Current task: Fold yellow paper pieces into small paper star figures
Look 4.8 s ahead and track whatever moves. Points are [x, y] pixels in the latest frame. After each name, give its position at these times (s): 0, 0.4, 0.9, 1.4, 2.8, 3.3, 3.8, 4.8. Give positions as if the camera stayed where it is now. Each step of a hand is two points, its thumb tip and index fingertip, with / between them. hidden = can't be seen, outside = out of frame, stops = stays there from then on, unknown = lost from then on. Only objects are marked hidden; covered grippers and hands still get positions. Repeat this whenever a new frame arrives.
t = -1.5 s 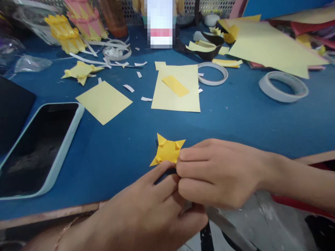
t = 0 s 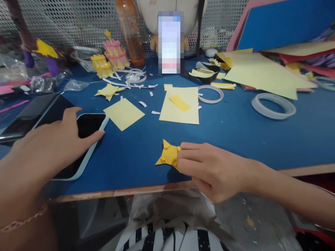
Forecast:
golden yellow four-pointed paper star: [170, 155] [170, 155] [169, 155] [170, 154] [169, 154] [169, 154] [170, 154] [171, 148]
left hand: [104, 127]/[70, 108] [106, 124]/[83, 109] [106, 126]/[82, 109] [106, 126]/[84, 105] [69, 132]/[72, 118] [81, 130]/[72, 105] [102, 127]/[84, 97] [172, 163]/[166, 156]
right hand: [185, 170]/[195, 186] [186, 167]/[193, 182] [185, 167]/[195, 183] [184, 168]/[192, 181] [184, 166]/[191, 180] [185, 167]/[191, 181] [187, 168]/[193, 181] [189, 147]/[182, 155]

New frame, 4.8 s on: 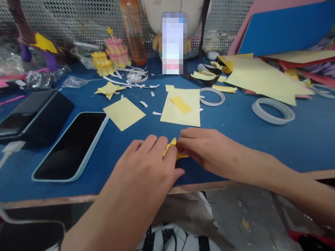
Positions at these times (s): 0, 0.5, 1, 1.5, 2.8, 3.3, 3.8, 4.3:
left hand: [173, 166]/[168, 158] [170, 164]/[182, 152] [166, 166]/[172, 148] [170, 166]/[171, 152] [166, 166]/[169, 147] [166, 167]/[169, 145] [167, 167]/[172, 149] [170, 167]/[175, 156]
right hand: [191, 150]/[184, 158] [182, 161]/[180, 170] [189, 165]/[181, 167] [192, 171]/[182, 169] [189, 171]/[181, 174] [186, 170]/[181, 174] [187, 167]/[181, 169] [187, 168]/[182, 165]

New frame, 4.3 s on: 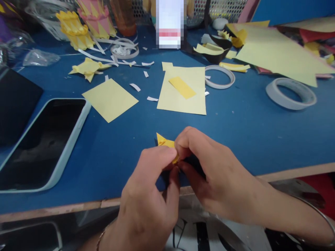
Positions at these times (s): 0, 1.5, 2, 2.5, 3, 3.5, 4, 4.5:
left hand: [172, 168]/[179, 156] [169, 165]/[180, 141] [169, 170]/[174, 134] [165, 175]/[167, 132] [171, 175]/[182, 149] [172, 178]/[182, 159] [175, 176]/[186, 156] [173, 175]/[186, 149]

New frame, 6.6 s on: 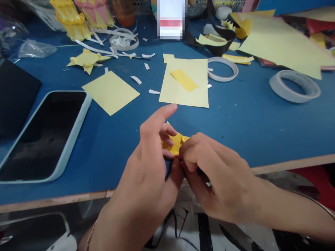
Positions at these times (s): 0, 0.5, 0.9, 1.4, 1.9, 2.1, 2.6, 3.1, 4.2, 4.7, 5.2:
left hand: [174, 160]/[175, 105] [175, 160]/[178, 107] [172, 158]/[183, 108] [173, 159]/[196, 112] [159, 167]/[169, 160] [159, 167]/[169, 161] [156, 162]/[171, 160] [152, 156]/[171, 154] [150, 158]/[169, 154] [171, 159]/[174, 159] [171, 161]/[175, 160]
right hand: [192, 169]/[193, 179] [194, 161]/[191, 164] [191, 160]/[186, 165] [185, 161]/[165, 167] [200, 160]/[196, 162] [200, 158]/[195, 162] [199, 160]/[195, 162] [194, 155]/[183, 170] [189, 135]/[182, 143] [181, 150]/[181, 158] [183, 152]/[179, 158]

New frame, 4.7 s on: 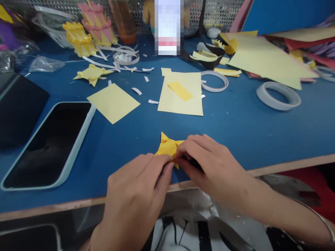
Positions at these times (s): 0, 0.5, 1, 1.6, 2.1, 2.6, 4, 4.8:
right hand: [178, 155]/[179, 162] [180, 156]/[177, 163] [183, 157]/[179, 167] [183, 156]/[178, 164] [183, 158]/[179, 166] [183, 157]/[180, 166] [186, 155]/[180, 167] [184, 153]/[177, 164]

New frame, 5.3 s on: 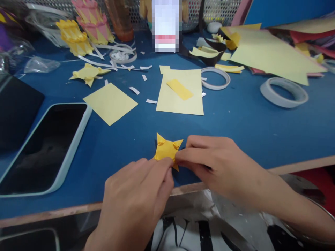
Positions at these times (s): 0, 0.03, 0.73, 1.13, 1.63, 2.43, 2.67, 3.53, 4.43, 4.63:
left hand: [168, 168]/[171, 168] [169, 169]/[172, 168] [116, 142]/[113, 126] [82, 135]/[80, 122] [72, 134]/[51, 130] [74, 144]/[69, 122] [141, 167]/[150, 152] [149, 172]/[161, 162] [151, 169]/[161, 160] [150, 167]/[161, 154]
right hand: [190, 156]/[177, 167] [190, 156]/[178, 168] [184, 156]/[179, 170] [184, 157]/[182, 170] [184, 159]/[181, 171] [178, 158]/[171, 168] [177, 156]/[173, 168] [173, 156]/[173, 166] [174, 155]/[174, 163] [187, 147]/[180, 151]

